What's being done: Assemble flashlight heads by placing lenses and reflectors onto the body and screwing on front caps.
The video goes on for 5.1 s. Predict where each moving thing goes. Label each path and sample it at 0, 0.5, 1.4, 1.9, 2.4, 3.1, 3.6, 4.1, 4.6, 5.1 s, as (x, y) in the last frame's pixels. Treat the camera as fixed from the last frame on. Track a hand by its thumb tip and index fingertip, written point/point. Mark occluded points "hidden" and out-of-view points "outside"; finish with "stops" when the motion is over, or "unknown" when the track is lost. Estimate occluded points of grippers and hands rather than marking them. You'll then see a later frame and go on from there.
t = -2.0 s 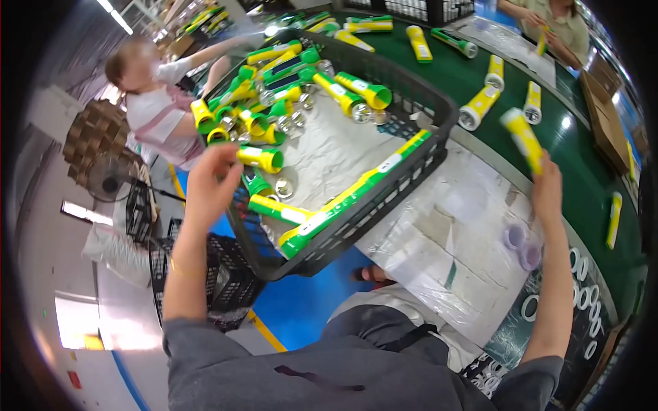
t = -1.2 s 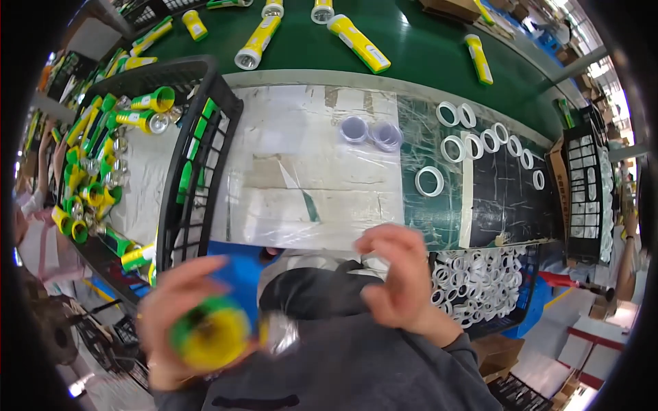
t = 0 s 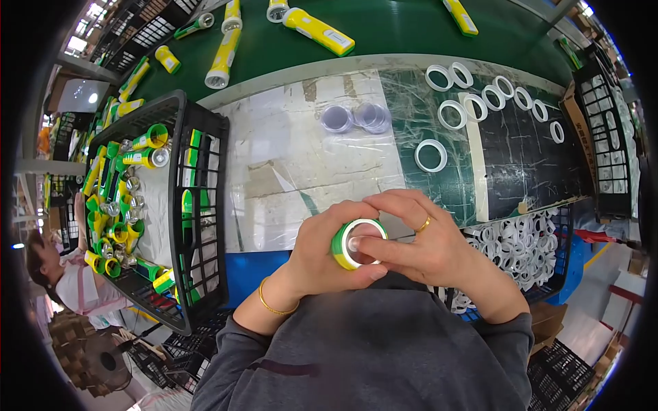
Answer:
green and yellow flashlight body: (356, 245) (315, 232) (321, 220) (351, 221) (324, 221) (317, 236) (360, 249) (358, 215) (350, 175) (359, 153)
white ring cap: (431, 156) (431, 156) (431, 156) (431, 156) (431, 155) (334, 233) (355, 247) (352, 209) (349, 172) (360, 139)
clear round lens: hidden hidden (380, 110) (356, 215) (326, 218) (322, 235) hidden hidden hidden hidden
left hand: (382, 267)/(371, 211) (333, 251)/(329, 204) (340, 235)/(327, 184) (384, 252)/(352, 183) (347, 242)/(323, 182) (334, 255)/(315, 188) (383, 276)/(383, 224) (386, 241)/(383, 204) (376, 199)/(363, 165) (374, 164)/(362, 148)
right hand: (376, 262)/(366, 242) (399, 146)/(403, 125) (386, 104)/(388, 95) (353, 206)/(360, 185) (432, 164)/(435, 128) (361, 259)/(326, 220) (383, 276)/(339, 260) (355, 261)/(344, 180) (340, 219)/(346, 140) (368, 129)/(376, 115)

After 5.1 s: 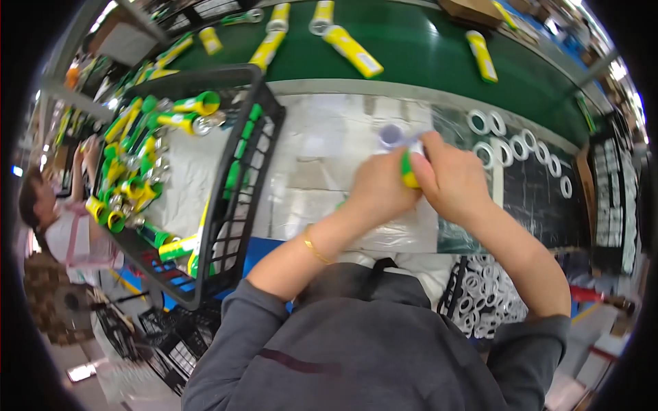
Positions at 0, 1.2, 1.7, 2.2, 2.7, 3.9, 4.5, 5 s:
green and yellow flashlight body: (405, 173) (407, 185) (395, 195) (413, 234) (400, 185) (440, 200) (407, 201) (389, 219)
white ring cap: (417, 159) (436, 177) (419, 177) (424, 224) (430, 153) (458, 196) (435, 169) (399, 167)
clear round lens: hidden (428, 173) (429, 164) (430, 155) (431, 147) hidden (438, 164) (399, 161)
left hand: (422, 184)/(413, 167) (430, 205)/(423, 180) (418, 217)/(415, 204) (430, 264)/(436, 227) (434, 188)/(426, 172) (453, 229)/(455, 203) (435, 209)/(435, 200) (385, 204)/(425, 212)
right hand: (427, 152)/(433, 142) (419, 211)/(429, 144) (410, 193)/(406, 145) (423, 217)/(417, 188) (433, 122)/(428, 140) (441, 212)/(453, 167) (439, 145)/(437, 152) (475, 118)/(421, 142)

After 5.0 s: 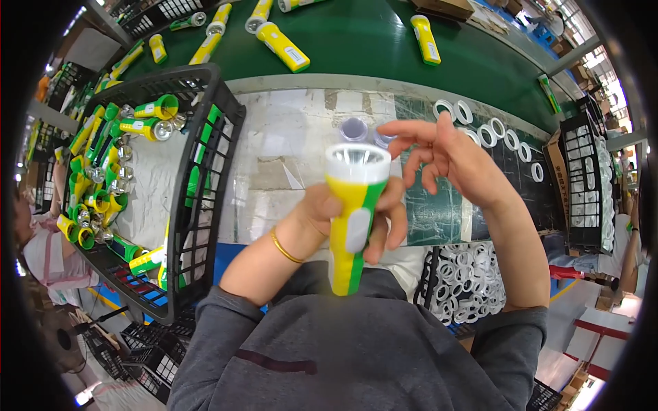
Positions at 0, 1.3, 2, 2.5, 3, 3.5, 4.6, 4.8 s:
green and yellow flashlight body: (352, 216) (375, 200) (372, 204) (374, 196) (351, 205) (347, 204) (388, 56) (388, 56)
white ring cap: (358, 162) (404, 158) (405, 187) (407, 169) (375, 156) (370, 150) (412, 74) (412, 74)
clear round lens: (359, 155) (412, 153) (411, 160) (411, 166) hidden hidden hidden hidden
left hand: (346, 202)/(390, 206) (406, 211)/(406, 201) (389, 220)/(395, 195) (395, 212)/(399, 191) (375, 209)/(381, 200) (372, 196)/(380, 193) (93, 190)/(76, 194) (110, 184)/(92, 176)
right hand: (440, 106)/(383, 134) (441, 104)/(407, 139) (407, 213)/(383, 164) (430, 146)/(399, 135) (399, 123)/(368, 134) (393, 110)/(366, 140) (389, 178)/(397, 144) (271, 257)/(249, 227)

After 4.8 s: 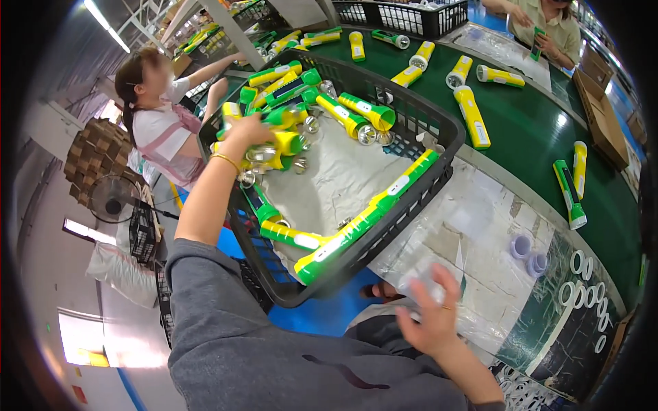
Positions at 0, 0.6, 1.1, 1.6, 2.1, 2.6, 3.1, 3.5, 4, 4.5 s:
green and yellow flashlight body: hidden (300, 125) (328, 150) (339, 118) (497, 337) (501, 347) (492, 341) (488, 325) (490, 318) (505, 333)
clear round lens: hidden hidden hidden hidden hidden hidden hidden hidden (563, 272) (511, 334)
left hand: (274, 136)/(258, 115) (282, 115)/(267, 101) (316, 165)/(297, 153) (334, 152)/(325, 125) (483, 353)/(511, 320) (487, 381)/(524, 325) (486, 362)/(513, 326) (482, 343)/(505, 311) (489, 335)/(509, 300) (498, 361)/(526, 315)
right hand: (409, 308)/(420, 280) (431, 333)/(441, 312) (443, 339)/(453, 323) (454, 355)/(467, 345) (539, 356)/(531, 337) (490, 372)/(503, 351) (483, 366)/(500, 342) (552, 277)/(556, 262) (559, 271)/(557, 268) (517, 329)/(524, 320)

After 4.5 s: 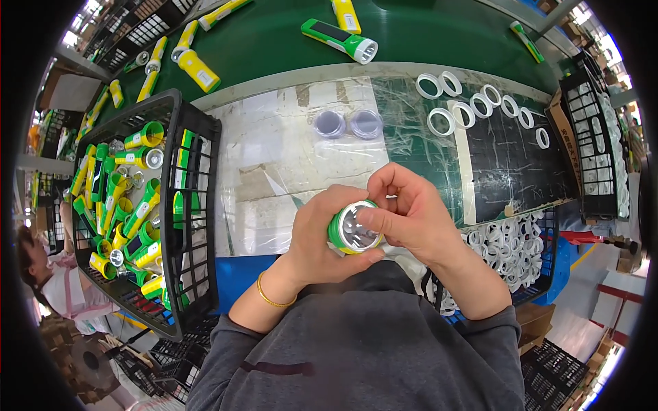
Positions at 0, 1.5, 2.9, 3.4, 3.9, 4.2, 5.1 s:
green and yellow flashlight body: (354, 228) (330, 246) (298, 160) (318, 174) (268, 155) (307, 76) (360, 34)
green and yellow flashlight body: (142, 209) (142, 209) (142, 209) (142, 209) (142, 209) (142, 209) (182, 250)
white ring cap: (441, 121) (342, 244) (344, 135) (328, 123) (321, 124) (365, 53) (378, 50)
left hand: (381, 258)/(361, 191) (370, 265)/(370, 211) (345, 145)/(330, 124) (349, 154)/(346, 140) (321, 139)/(302, 107) (334, 194)/(308, 138) (189, 246)/(158, 209)
right hand: (360, 216)/(369, 197) (372, 263)/(323, 235) (326, 95)/(359, 109) (338, 61)/(341, 106) (325, 159)/(315, 88) (373, 57)/(364, 44) (310, 256)/(286, 183)

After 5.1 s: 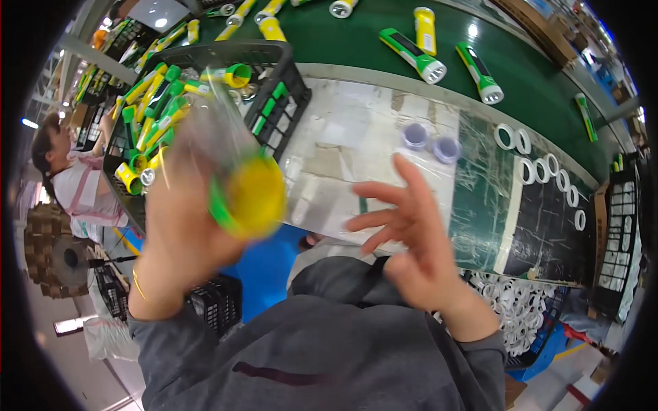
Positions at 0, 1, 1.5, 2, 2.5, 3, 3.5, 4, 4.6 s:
green and yellow flashlight body: (245, 195) (410, 245) (406, 240) (396, 240) (386, 216) (411, 231) (408, 234) (403, 219) (400, 228)
white ring cap: (526, 172) (526, 172) (526, 172) (526, 172) (526, 172) (526, 172) (526, 172) (520, 176) (417, 230)
clear round lens: hidden hidden hidden hidden (448, 144) (417, 230) (403, 232) (395, 218) (415, 232)
left hand: (255, 194)/(243, 144) (422, 287)/(429, 212) (417, 276)/(423, 213) (402, 269)/(414, 215) (393, 235)/(396, 189) (421, 273)/(417, 201) (412, 253)/(417, 208) (406, 241)/(407, 192) (409, 280)/(418, 190)
right hand: (387, 245)/(383, 171) (426, 236)/(429, 223) (411, 273)/(412, 251) (422, 250)/(416, 227) (456, 142)/(464, 136) (433, 224)/(433, 214) (422, 225)/(426, 208) (510, 182)/(531, 158) (422, 270)/(415, 218)

